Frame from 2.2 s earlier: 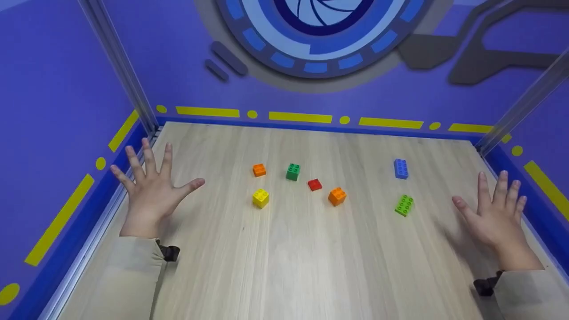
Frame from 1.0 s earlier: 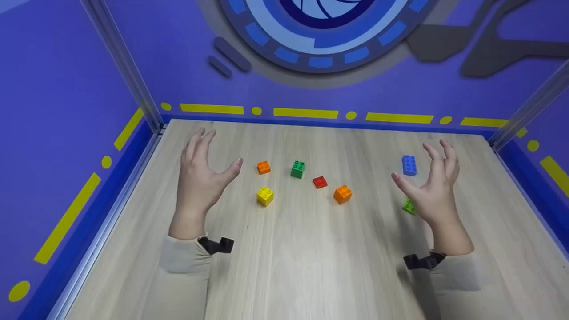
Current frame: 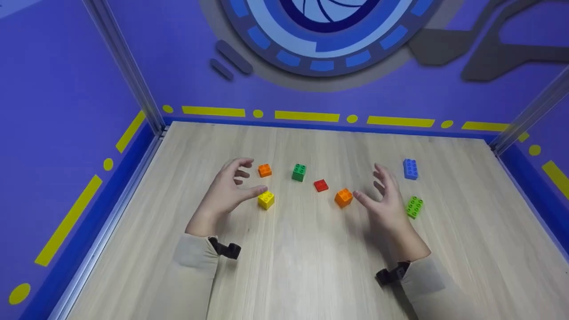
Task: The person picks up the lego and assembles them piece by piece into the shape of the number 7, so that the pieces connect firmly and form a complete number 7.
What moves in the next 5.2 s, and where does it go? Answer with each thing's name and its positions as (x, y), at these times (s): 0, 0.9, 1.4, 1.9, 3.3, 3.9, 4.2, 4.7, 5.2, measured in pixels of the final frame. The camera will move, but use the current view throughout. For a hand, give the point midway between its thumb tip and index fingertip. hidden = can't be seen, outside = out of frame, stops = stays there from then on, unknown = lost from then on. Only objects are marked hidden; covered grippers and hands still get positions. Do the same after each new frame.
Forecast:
yellow square brick: (266, 200) (266, 198) (269, 194) (273, 192) (316, 216) (321, 227) stops
tall orange square brick: (343, 198) (343, 198) (341, 201) (338, 207) (319, 236) (318, 241) stops
left hand: (264, 177) (271, 202) (273, 198) (276, 195) (317, 220) (322, 230) stops
right hand: (367, 180) (347, 199) (346, 203) (343, 207) (323, 237) stops

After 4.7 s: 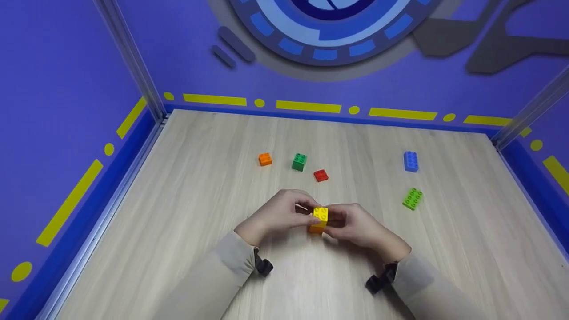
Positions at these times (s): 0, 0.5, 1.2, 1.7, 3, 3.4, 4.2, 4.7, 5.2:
dark green square brick: (300, 162) (300, 162) (300, 162) (300, 162) (300, 162) (299, 161) (321, 171) (323, 190) (323, 206)
left hand: (324, 219) (324, 219) (325, 220) (325, 220) (302, 160) (302, 161) (324, 171) (327, 192) (326, 208)

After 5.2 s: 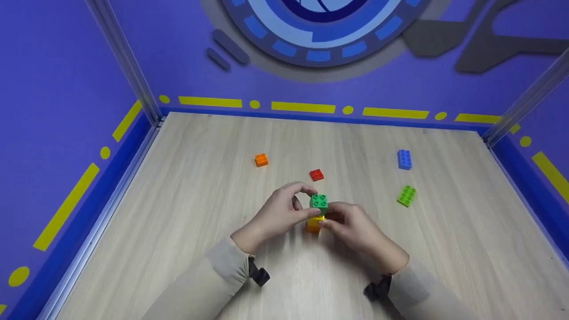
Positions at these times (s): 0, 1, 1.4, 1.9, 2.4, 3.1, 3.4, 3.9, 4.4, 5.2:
lime green long plate: (406, 196) (406, 196) (406, 196) (406, 196) (407, 195) (408, 194) (407, 192) (405, 187) (395, 179) (361, 184)
right hand: (320, 221) (320, 221) (319, 221) (358, 201) (399, 192) (408, 205) (409, 205) (409, 198) (402, 191) (374, 194)

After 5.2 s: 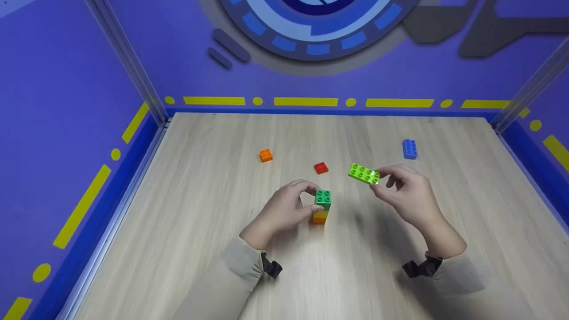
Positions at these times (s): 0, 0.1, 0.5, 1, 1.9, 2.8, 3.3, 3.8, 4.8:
lime green long plate: (364, 174) (359, 176) (343, 183) (326, 190) (317, 193) stops
left hand: (325, 204) (325, 203) (325, 204) (325, 205) (324, 204) (325, 204) (326, 204) (308, 182) (322, 171)
right hand: (377, 184) (372, 185) (355, 191) (338, 197) (327, 200) (324, 198) stops

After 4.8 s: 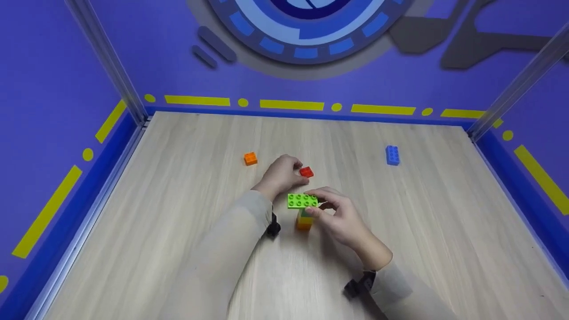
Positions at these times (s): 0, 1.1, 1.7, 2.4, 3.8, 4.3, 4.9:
red square plate: (306, 172) (297, 167) (286, 179) (280, 195) stops
left hand: (308, 176) (302, 171) (292, 186) (286, 203) (294, 208) stops
right hand: (308, 205) (308, 205) (308, 205) (308, 205) (312, 199) (381, 159) (394, 164)

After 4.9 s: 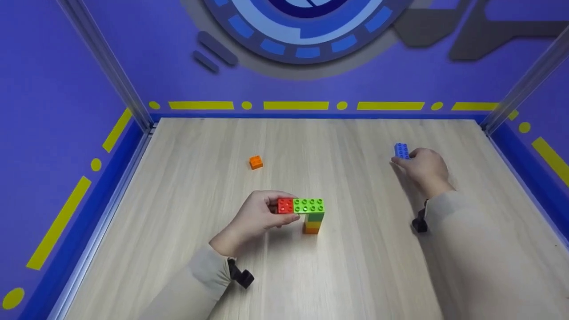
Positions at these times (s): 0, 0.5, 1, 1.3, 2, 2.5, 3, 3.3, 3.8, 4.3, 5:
blue long brick: (401, 152) (398, 153) (378, 146) (363, 150) (345, 151) (324, 161) (310, 177) (303, 185) (297, 194) stops
right hand: (404, 162) (406, 161) (387, 155) (374, 159) (358, 160) (338, 169) (325, 184) (317, 191) (310, 197) (308, 197) (305, 203)

